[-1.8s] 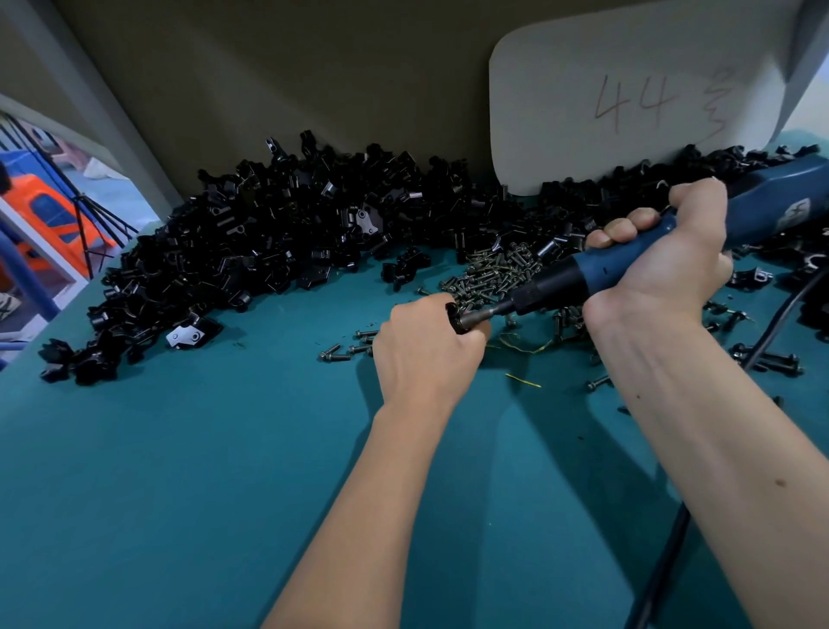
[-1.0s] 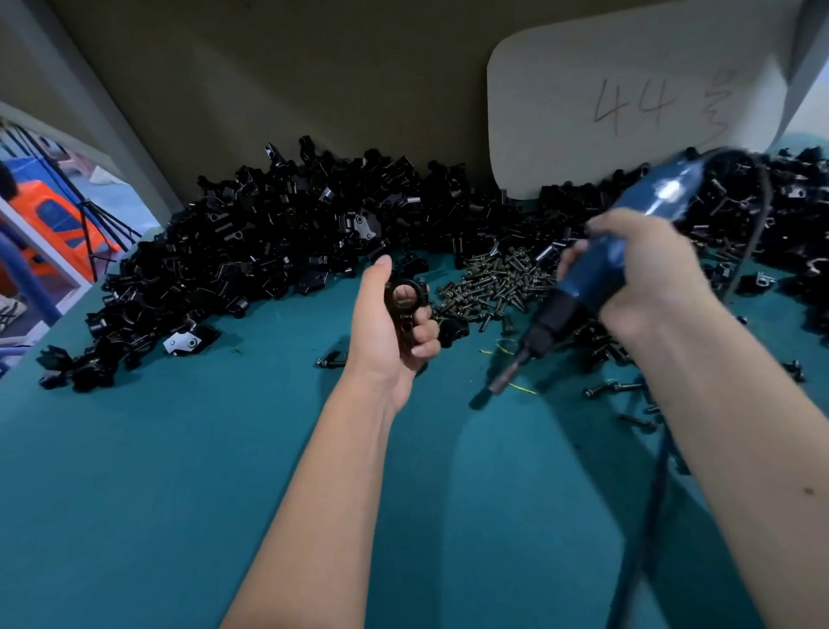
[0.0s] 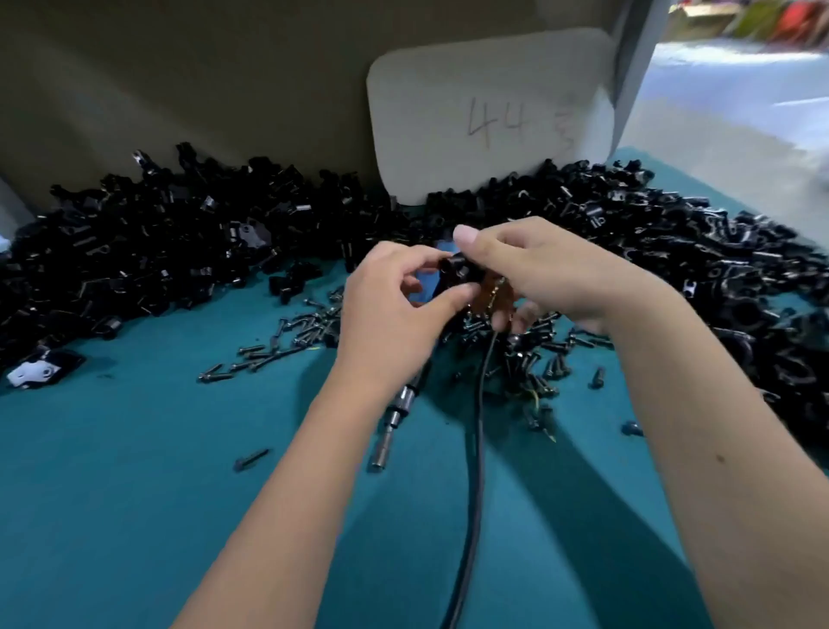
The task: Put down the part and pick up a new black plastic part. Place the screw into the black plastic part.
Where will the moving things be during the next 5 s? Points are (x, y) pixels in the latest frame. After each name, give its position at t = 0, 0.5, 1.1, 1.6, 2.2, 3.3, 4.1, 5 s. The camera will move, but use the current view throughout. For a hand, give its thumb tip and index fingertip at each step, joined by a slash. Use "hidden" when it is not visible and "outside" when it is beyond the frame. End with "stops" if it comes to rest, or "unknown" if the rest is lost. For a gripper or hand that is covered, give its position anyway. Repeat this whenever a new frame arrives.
black plastic clamp part: hidden hidden (561, 272) (495, 234) (384, 239) (400, 257) (359, 262) (329, 273)
left hand: (474, 286)/(457, 263) (672, 315)/(651, 340) (543, 299)/(554, 296) (459, 261)/(471, 260) (287, 280)/(267, 286) (342, 302)/(311, 246) (344, 289)/(343, 261) (328, 284)/(329, 266)
right hand: (452, 234)/(458, 278) (659, 276)/(672, 280) (590, 283)/(562, 253) (480, 237)/(475, 238) (379, 236)/(359, 224) (374, 257)/(381, 245) (353, 270)/(355, 241) (337, 283)/(333, 258)

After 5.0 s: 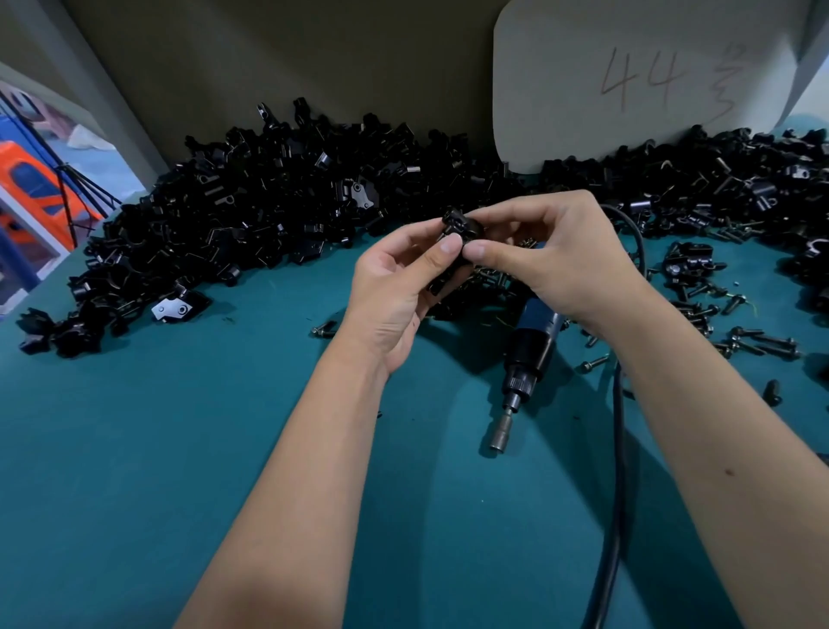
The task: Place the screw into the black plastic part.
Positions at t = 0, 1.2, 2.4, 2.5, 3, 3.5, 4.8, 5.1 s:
black plastic clamp part: (457, 236) (417, 246) (465, 257) (458, 257) (468, 265) (457, 266) (449, 287) (439, 280)
small metal screw: hidden hidden hidden hidden hidden (483, 233) (465, 267) (459, 255)
left hand: (457, 248)/(456, 229) (421, 235)/(409, 236) (467, 263)/(458, 250) (459, 260)/(450, 248) (465, 259)/(467, 253) (453, 251)/(465, 254) (460, 241)/(480, 262) (447, 241)/(469, 258)
right hand: (466, 248)/(464, 220) (490, 282)/(493, 283) (463, 229)/(474, 241) (457, 236)/(460, 240) (486, 211)/(519, 238) (490, 223)/(493, 233) (461, 247)/(478, 268) (463, 240)/(450, 254)

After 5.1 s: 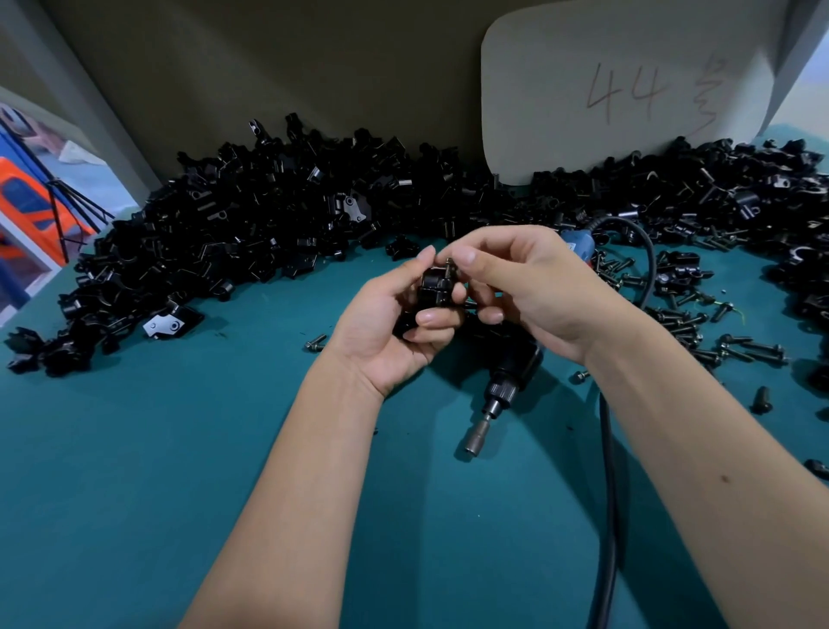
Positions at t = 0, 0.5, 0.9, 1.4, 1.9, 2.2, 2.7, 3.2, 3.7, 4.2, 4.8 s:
black plastic clamp part: (431, 293) (431, 302) (431, 301) (429, 297) (433, 276) (434, 278) (445, 279) (440, 278) (440, 277) (456, 283) (462, 290)
small metal screw: (451, 268) (444, 267) (439, 267) (432, 266) (429, 243) (429, 250) (444, 250) (440, 247) (436, 244) (453, 261) hidden
left hand: (439, 254)/(461, 271) (437, 262)/(458, 288) (439, 256)/(466, 288) (431, 258)/(455, 278) (450, 272)/(433, 245) (453, 278)/(436, 250) (460, 290)/(449, 250) (458, 288)/(448, 251) (453, 283)/(442, 248) (475, 301)/(459, 260) (464, 281)/(466, 273)
right hand: (454, 253)/(442, 267) (438, 273)/(453, 284) (438, 272)/(444, 282) (445, 264)/(447, 277) (456, 244)/(471, 270) (460, 249)/(470, 269) (454, 230)/(518, 284) (465, 252)/(510, 289) (465, 238)/(499, 282) (467, 237)/(482, 262) (452, 241)/(472, 284)

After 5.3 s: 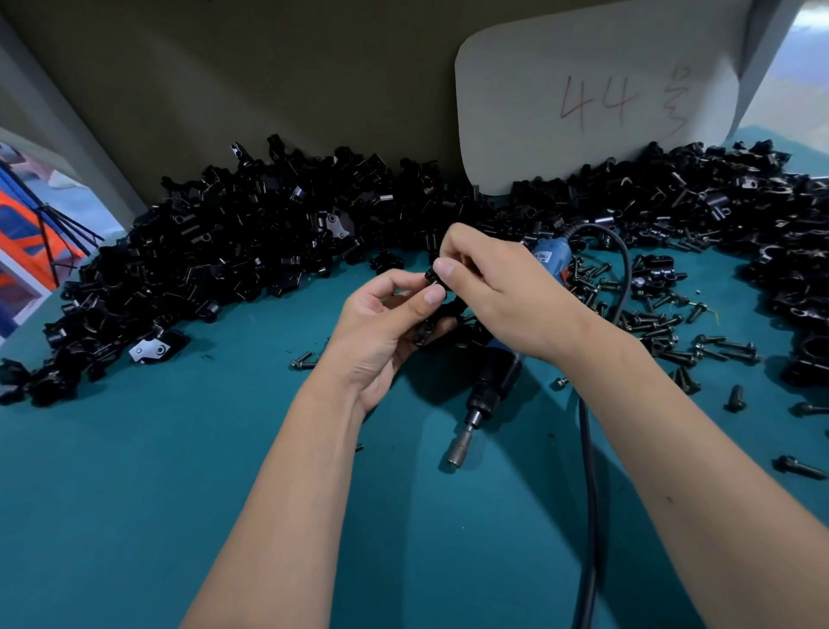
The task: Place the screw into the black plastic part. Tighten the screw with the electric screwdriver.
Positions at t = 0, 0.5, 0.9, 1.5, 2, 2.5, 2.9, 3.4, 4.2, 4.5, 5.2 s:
blue electric screwdriver: (506, 351) (506, 351) (506, 351) (506, 351) (506, 351) (506, 351) (506, 351) (506, 351) (510, 325) (525, 245) (606, 230)
black plastic clamp part: (443, 301) (438, 299) (439, 295) (439, 299) (439, 296) (424, 282) (421, 283) (426, 280) (402, 297) (399, 311) (419, 359)
small metal screw: hidden hidden hidden hidden hidden (421, 252) (413, 253) (419, 251) (405, 270) (407, 280) (442, 349)
left hand: (443, 294)/(435, 287) (444, 296)/(437, 278) (439, 285)/(442, 281) (438, 299)/(438, 288) (445, 293)/(438, 285) (419, 270)/(423, 271) (410, 270)/(424, 273) (416, 267)/(421, 276) (401, 262)/(406, 298) (410, 280)/(407, 302) (437, 339)/(418, 359)
right hand: (438, 262)/(454, 283) (440, 255)/(470, 294) (447, 267)/(449, 277) (434, 254)/(464, 300) (432, 244)/(457, 291) (442, 246)/(484, 287) (443, 258)/(478, 292) (446, 244)/(478, 281) (490, 287)/(545, 244) (533, 193)/(546, 212) (601, 151)/(608, 183)

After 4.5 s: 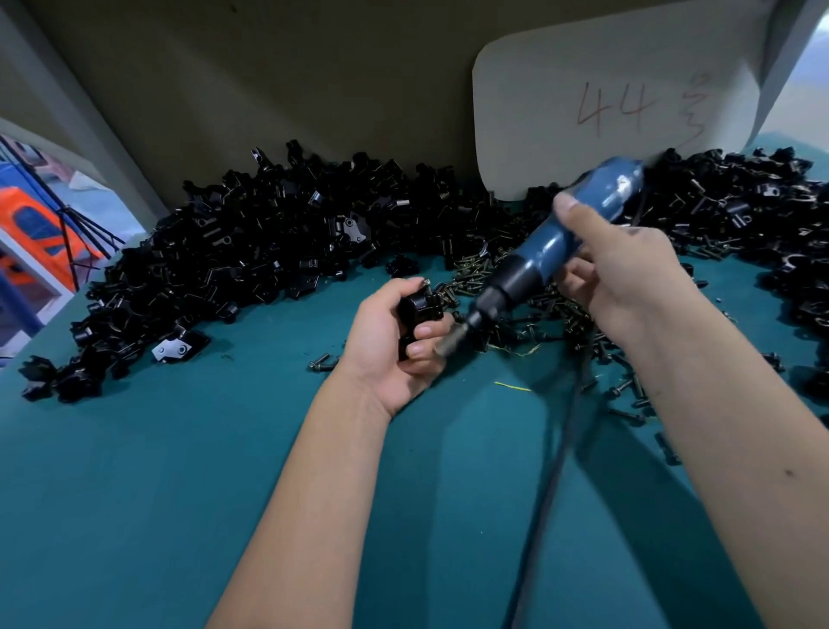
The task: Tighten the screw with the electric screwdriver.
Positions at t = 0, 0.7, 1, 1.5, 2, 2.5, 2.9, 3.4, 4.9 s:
blue electric screwdriver: (547, 252) (630, 238) (624, 238) (622, 240) (616, 244) stops
black plastic clamp part: (418, 315) (437, 363) (440, 363) (437, 365) (437, 366) stops
small metal screw: (426, 285) (460, 354) (462, 358) (459, 359) hidden hidden hidden hidden hidden
left hand: (429, 285)/(425, 307) (455, 343)/(436, 363) (458, 344)/(439, 362) (456, 347)/(436, 368) (456, 348)/(433, 370) (454, 349)/(437, 367) (454, 349)/(437, 365) (453, 350)/(438, 364) (458, 356)/(441, 366)
right hand: (553, 200)/(565, 219) (624, 159)/(629, 191) (613, 167)/(623, 192) (619, 180)/(631, 202) (607, 188)/(622, 210) (609, 195)/(624, 217) (609, 196)/(621, 220) (607, 196)/(620, 222) (609, 181)/(620, 210)

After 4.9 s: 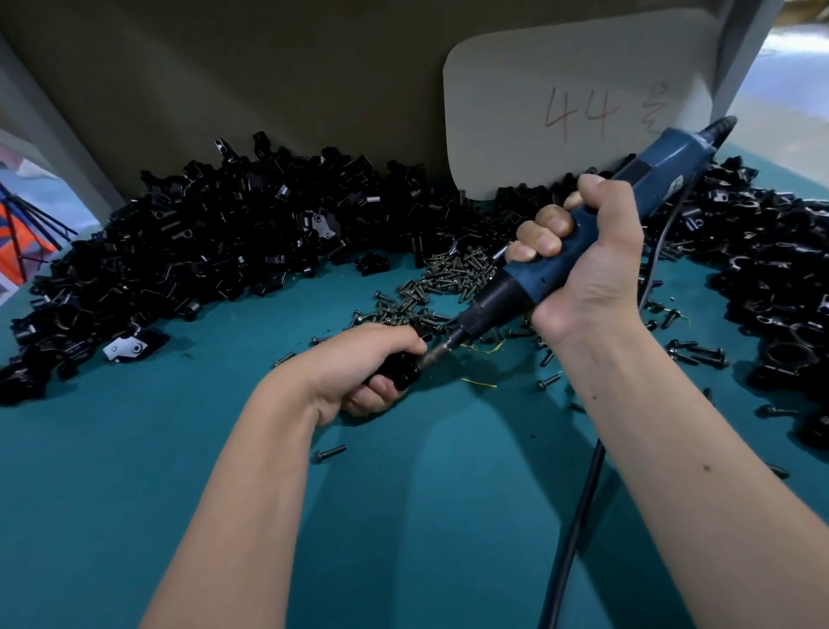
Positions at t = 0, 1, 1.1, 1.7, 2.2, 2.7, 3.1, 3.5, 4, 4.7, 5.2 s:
blue electric screwdriver: (570, 246) (600, 247) (594, 248) (597, 251) (591, 257) (587, 256) (585, 257) (583, 259) (584, 262) (593, 247) (612, 233)
black plastic clamp part: (400, 368) (392, 323) (393, 324) (402, 321) (406, 324) (404, 322) (404, 324) (404, 324) (405, 323) (407, 319) (419, 329)
left hand: (424, 353)/(407, 363) (446, 332)/(393, 335) (447, 333)/(394, 334) (442, 326)/(437, 311) (430, 333)/(415, 331) (429, 331)/(409, 336) (430, 329)/(410, 337) (430, 328)/(409, 337) (429, 326)/(408, 332) (433, 324)/(415, 327) (447, 339)/(412, 348)
right hand: (568, 182)/(578, 210) (607, 179)/(608, 212) (599, 181)/(602, 215) (600, 191)/(601, 219) (589, 208)/(597, 232) (589, 208)/(595, 234) (585, 210)/(593, 234) (584, 210)/(591, 236) (585, 216)/(592, 241) (593, 195)/(601, 223) (630, 159)/(628, 190)

